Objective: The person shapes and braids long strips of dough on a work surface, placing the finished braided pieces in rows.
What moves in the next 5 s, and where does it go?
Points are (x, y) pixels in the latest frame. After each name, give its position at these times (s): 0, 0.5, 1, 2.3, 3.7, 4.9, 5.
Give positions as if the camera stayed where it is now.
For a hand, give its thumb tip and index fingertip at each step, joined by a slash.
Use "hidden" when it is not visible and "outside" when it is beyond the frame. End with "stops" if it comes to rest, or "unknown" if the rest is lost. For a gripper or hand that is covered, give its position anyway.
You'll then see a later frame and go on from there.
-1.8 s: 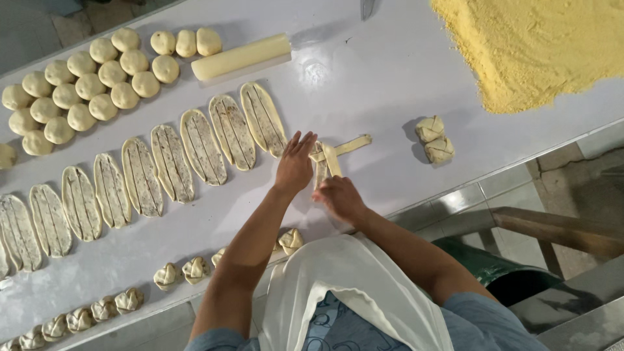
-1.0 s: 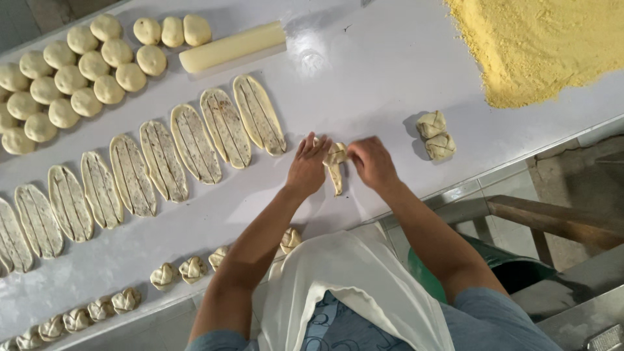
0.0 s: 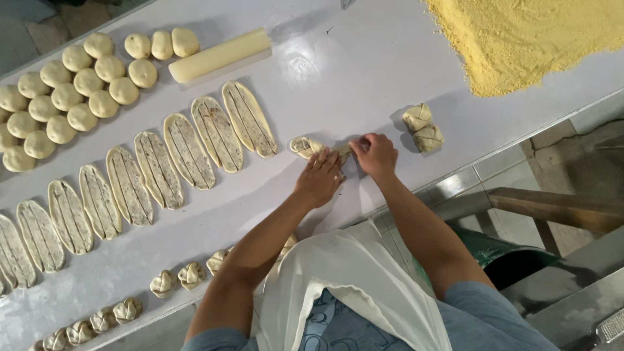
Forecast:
slit dough piece for braiding: (322, 153) (320, 160) (307, 153) (282, 167) (307, 187) (295, 178) (296, 178)
left hand: (339, 181)/(337, 160) (316, 171)/(334, 155) (330, 183)/(329, 168) (291, 170)/(286, 181) (299, 188)/(294, 193) (271, 199)/(271, 198) (271, 214)/(271, 212)
right hand: (353, 145)/(361, 144) (340, 191)/(338, 175) (333, 160)/(336, 155) (295, 169)/(296, 157) (303, 175)/(305, 158) (305, 193)/(292, 179) (299, 174)/(300, 161)

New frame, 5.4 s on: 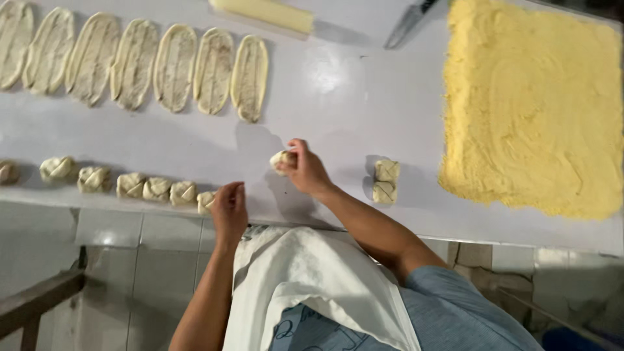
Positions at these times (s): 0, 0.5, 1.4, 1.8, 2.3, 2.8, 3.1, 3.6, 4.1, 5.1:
slit dough piece for braiding: (283, 162) (371, 145) (433, 157) stops
slit dough piece for braiding: (250, 78) (250, 78) (250, 78) (307, 132) (300, 174) (289, 177) (291, 159) (320, 174) (325, 162) (322, 140)
left hand: (240, 186)/(241, 184) (237, 187)/(236, 186) (281, 148)/(287, 142) (302, 154)/(307, 147) (304, 192)/(307, 190) (283, 190)/(284, 188) (258, 162)/(259, 161) (271, 173)/(273, 171) (277, 165)/(278, 163) (300, 165)/(296, 162)
right hand: (288, 160)/(297, 147) (378, 134)/(386, 132) (292, 157)/(294, 142) (313, 145)/(317, 140) (325, 192)/(327, 186) (326, 165)/(323, 161) (328, 138)/(330, 123) outside outside (373, 253)/(373, 262)

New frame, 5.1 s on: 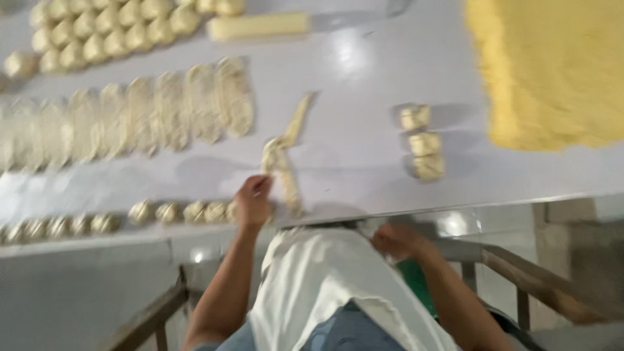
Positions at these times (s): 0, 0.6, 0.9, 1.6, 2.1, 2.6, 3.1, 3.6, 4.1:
slit dough piece for braiding: (281, 154) (283, 153) (288, 154) (283, 154) (274, 159) (276, 162) (272, 160) (289, 164) (281, 168)
left hand: (267, 184)/(265, 182) (264, 170)/(270, 156) (271, 160)/(273, 153) (289, 217)/(288, 215) (230, 184)/(233, 185) (228, 189)/(231, 189) (269, 177)/(266, 173) (274, 175)/(275, 156) (272, 174)/(281, 157)
right hand: (370, 248)/(375, 256) (295, 162)/(293, 153) (308, 150)/(305, 141) (292, 122)/(305, 106) (281, 180)/(282, 168) (277, 153)/(283, 149) (272, 190)/(267, 159) (315, 138)/(326, 133) (284, 192)/(283, 183)

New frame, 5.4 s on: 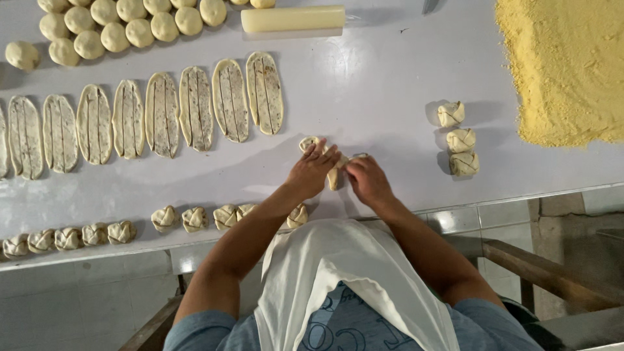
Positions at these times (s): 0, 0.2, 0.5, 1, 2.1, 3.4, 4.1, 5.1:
slit dough piece for braiding: (331, 161) (332, 161) (331, 158) (337, 155) (321, 144) (332, 160) (343, 172) (327, 165)
left hand: (321, 171)/(337, 154) (326, 172)/(338, 158) (325, 176)/(336, 164) (352, 176)/(352, 165) (337, 152)/(333, 158) (324, 154)/(315, 159) (347, 184)/(343, 176) (315, 170)/(315, 166)
right hand: (347, 174)/(346, 167) (343, 190)/(340, 182) (348, 171)/(349, 169) (363, 157)/(367, 150) (340, 150)/(338, 147) (328, 152)/(334, 155) (303, 147)/(306, 134) (329, 168)/(333, 154)

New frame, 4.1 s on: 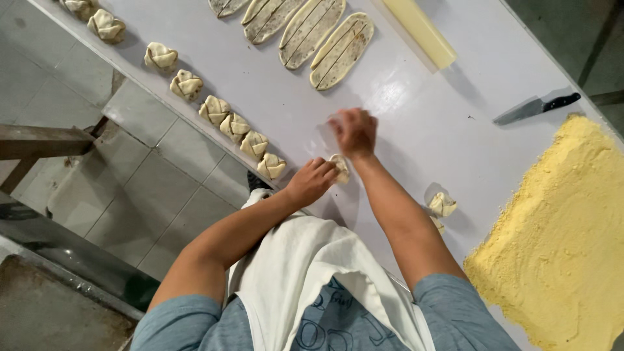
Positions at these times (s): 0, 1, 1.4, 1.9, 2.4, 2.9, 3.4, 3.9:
slit dough piece for braiding: (337, 169) (329, 151) (437, 207) (442, 199) stops
slit dough piece for braiding: (341, 52) (341, 52) (341, 52) (341, 52) (341, 52) (370, 34) (332, 108) (339, 106)
left hand: (333, 180)/(336, 171) (323, 146)/(325, 143) (320, 148)/(321, 149) (305, 130)/(307, 125) (326, 82)/(333, 81) (348, 59)/(348, 61) (303, 130)/(307, 132) (300, 107)/(314, 106)
right hand: (329, 120)/(340, 112) (330, 155)/(343, 148) (442, 201)/(452, 202) (454, 206)/(463, 206) (346, 111)/(357, 100) (363, 61)/(367, 56) (320, 140)/(321, 137) (414, 109)/(414, 112)

